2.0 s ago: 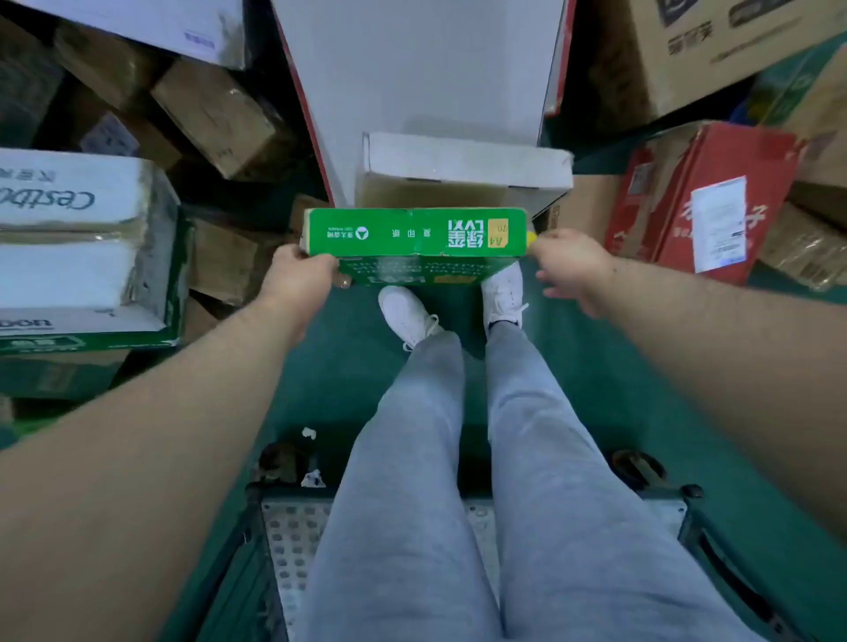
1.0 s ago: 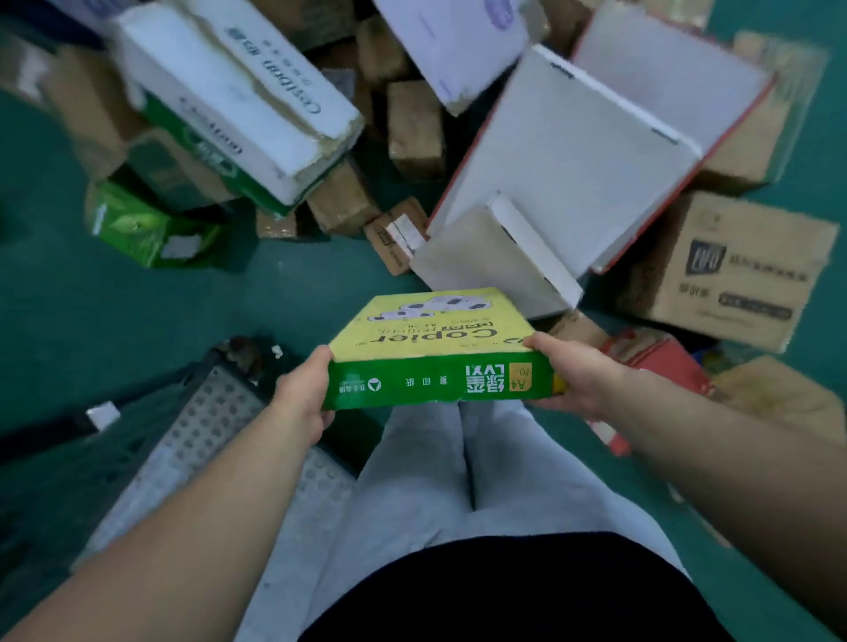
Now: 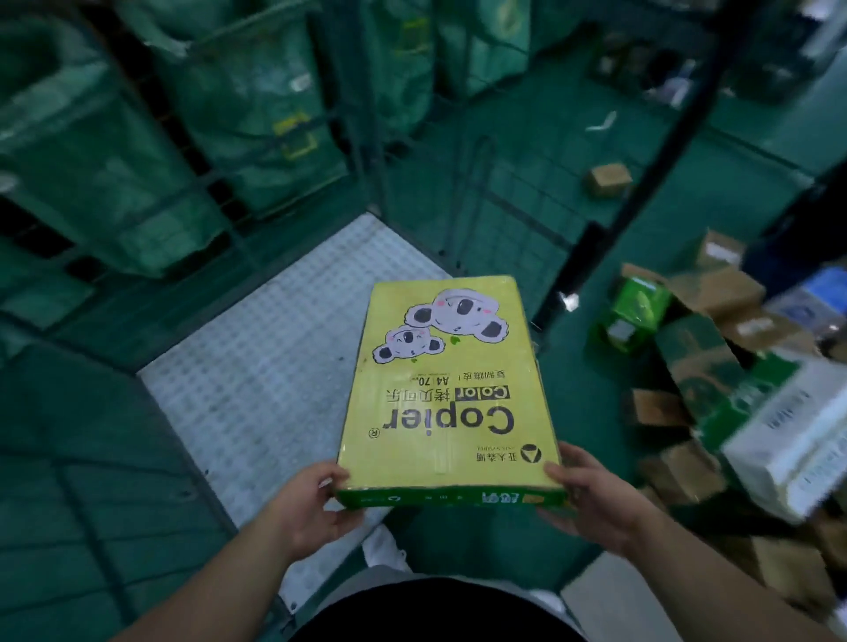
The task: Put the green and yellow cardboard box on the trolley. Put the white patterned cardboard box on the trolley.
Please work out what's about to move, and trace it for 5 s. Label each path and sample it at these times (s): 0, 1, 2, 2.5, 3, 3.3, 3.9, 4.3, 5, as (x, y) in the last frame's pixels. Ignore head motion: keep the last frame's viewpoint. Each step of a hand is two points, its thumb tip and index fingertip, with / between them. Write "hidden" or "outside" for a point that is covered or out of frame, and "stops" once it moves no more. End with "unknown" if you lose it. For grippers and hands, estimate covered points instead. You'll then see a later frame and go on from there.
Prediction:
green and yellow copier paper box: (447, 390) (267, 412) (199, 375) stops
left hand: (352, 478)/(356, 482) (193, 443)/(222, 461) (216, 421)/(235, 429) (233, 416)/(251, 420) (308, 374)/(314, 387) (412, 393)/(413, 403) (728, 602)/(720, 621) outside outside
right hand: (544, 475)/(545, 446) (293, 369)/(308, 369) (260, 391)/(263, 389) (287, 386)/(290, 394) (350, 359)/(352, 369) (472, 429)/(469, 433) outside outside outside

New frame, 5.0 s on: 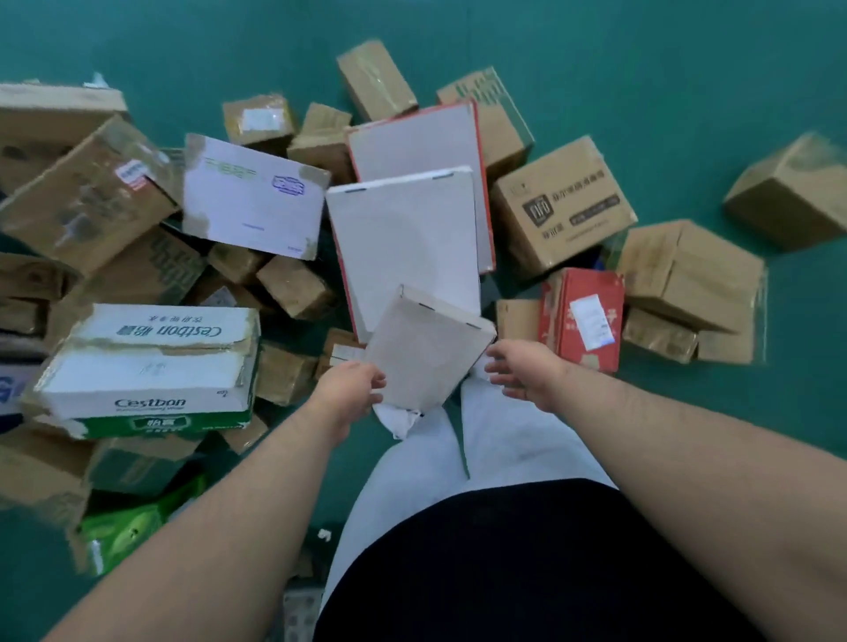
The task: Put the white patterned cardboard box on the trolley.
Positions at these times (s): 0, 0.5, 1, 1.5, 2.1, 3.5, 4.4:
white floral patterned box: (426, 349) (426, 349) (425, 345) (409, 386) (374, 402) outside outside
left hand: (375, 373)/(384, 376) (414, 318)/(418, 322) (415, 291)/(403, 294) (365, 341)/(345, 357) (310, 483)/(325, 480) outside outside
right hand: (495, 354)/(488, 360) (496, 337)/(491, 345) (485, 328)/(489, 329) (466, 351)/(464, 366) (410, 343)/(426, 351) outside outside

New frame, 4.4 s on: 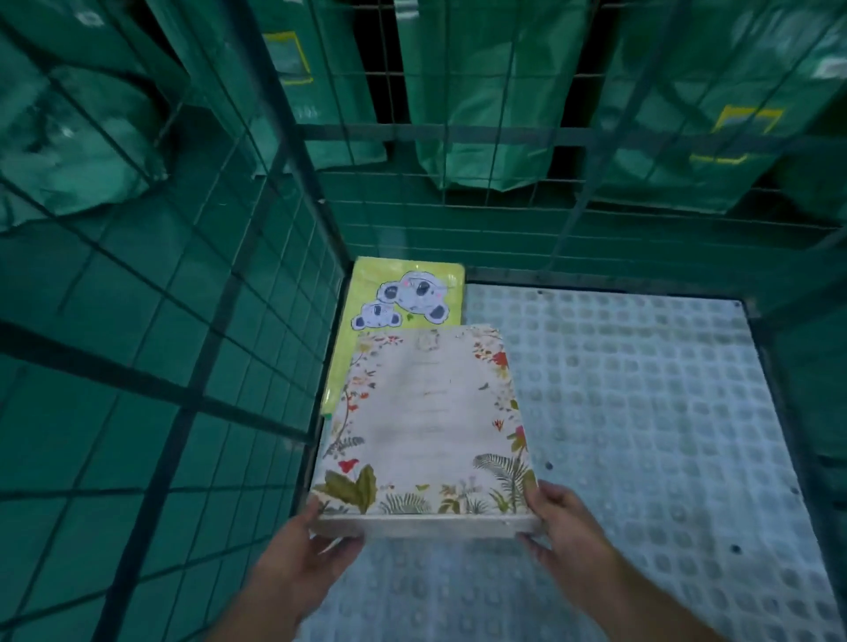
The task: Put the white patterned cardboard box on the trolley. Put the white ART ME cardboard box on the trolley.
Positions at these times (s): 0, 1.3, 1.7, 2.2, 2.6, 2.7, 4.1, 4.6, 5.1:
white floral patterned box: (426, 430) (395, 307) stops
left hand: (324, 498)/(344, 505) outside outside unknown
right hand: (523, 487)/(526, 488) outside outside unknown

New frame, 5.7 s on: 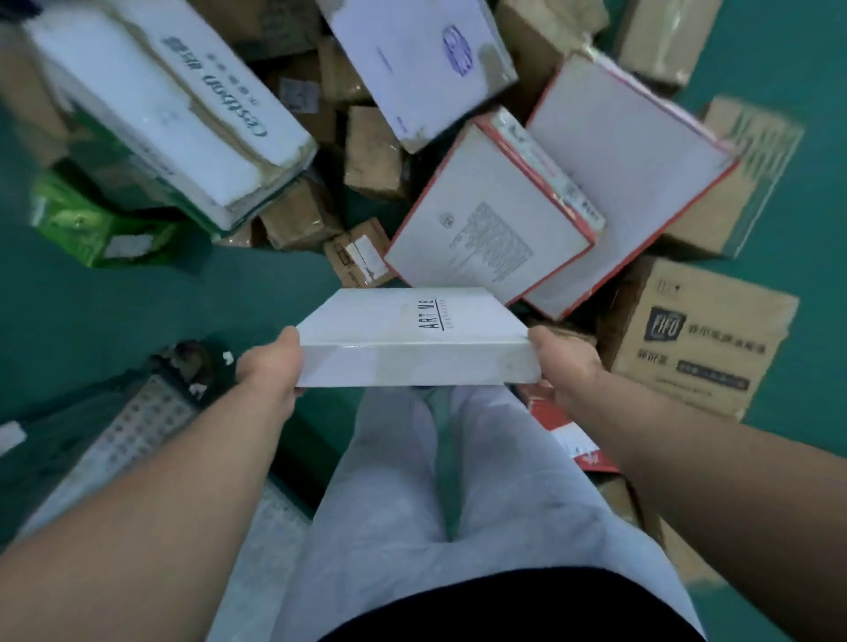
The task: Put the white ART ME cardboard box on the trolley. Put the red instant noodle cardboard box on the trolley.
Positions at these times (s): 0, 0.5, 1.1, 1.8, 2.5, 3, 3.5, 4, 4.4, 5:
white ART ME box: (416, 338) (309, 477) outside outside outside outside outside outside stops
left hand: (293, 332)/(292, 349) (214, 574)/(231, 570) outside outside outside outside outside outside outside outside
right hand: (528, 334)/(533, 347) (408, 373)/(426, 380) outside outside outside outside outside outside outside outside

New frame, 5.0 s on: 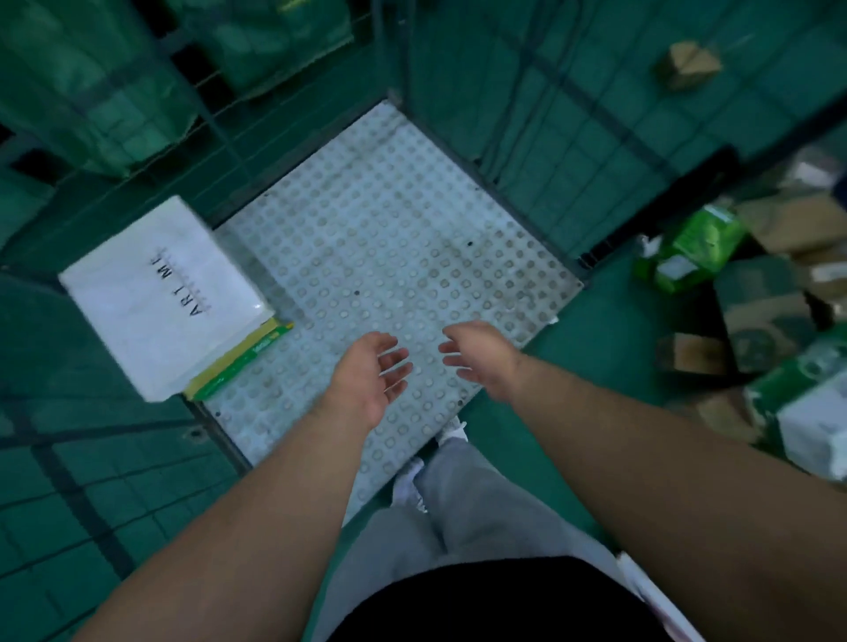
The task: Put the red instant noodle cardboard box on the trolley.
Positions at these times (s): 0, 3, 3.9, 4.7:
red instant noodle box: hidden outside outside (453, 559)
left hand: (393, 339)/(405, 344) outside outside outside
right hand: (449, 332)/(445, 335) outside outside (611, 611)/outside

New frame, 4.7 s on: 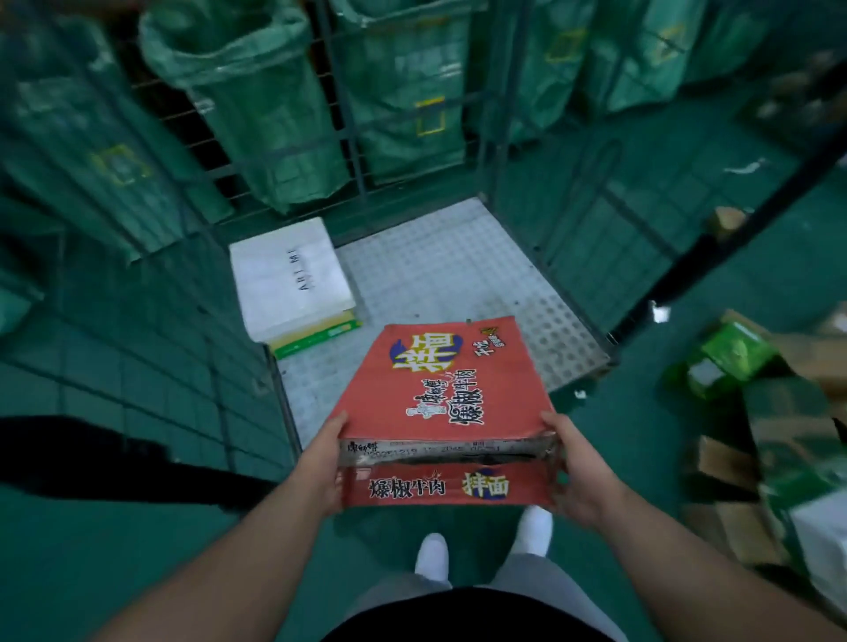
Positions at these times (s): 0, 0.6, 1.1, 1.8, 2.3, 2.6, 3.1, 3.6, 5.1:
red instant noodle box: (445, 410) (356, 306) (319, 259) (275, 264) (276, 263) (276, 263) (276, 263) hidden hidden
left hand: (360, 413)/(377, 442) (289, 327)/(311, 349) (272, 290)/(284, 310) (280, 308)/(279, 305) (325, 331)/(333, 339) (348, 307)/(357, 316) (468, 309)/(462, 321) (727, 543)/(700, 543) outside
right hand: (541, 417)/(523, 439) (430, 272)/(423, 288) (380, 228)/(376, 236) (335, 283)/(330, 282) (363, 318)/(365, 326) (400, 312)/(401, 317) (508, 358)/(507, 363) outside outside

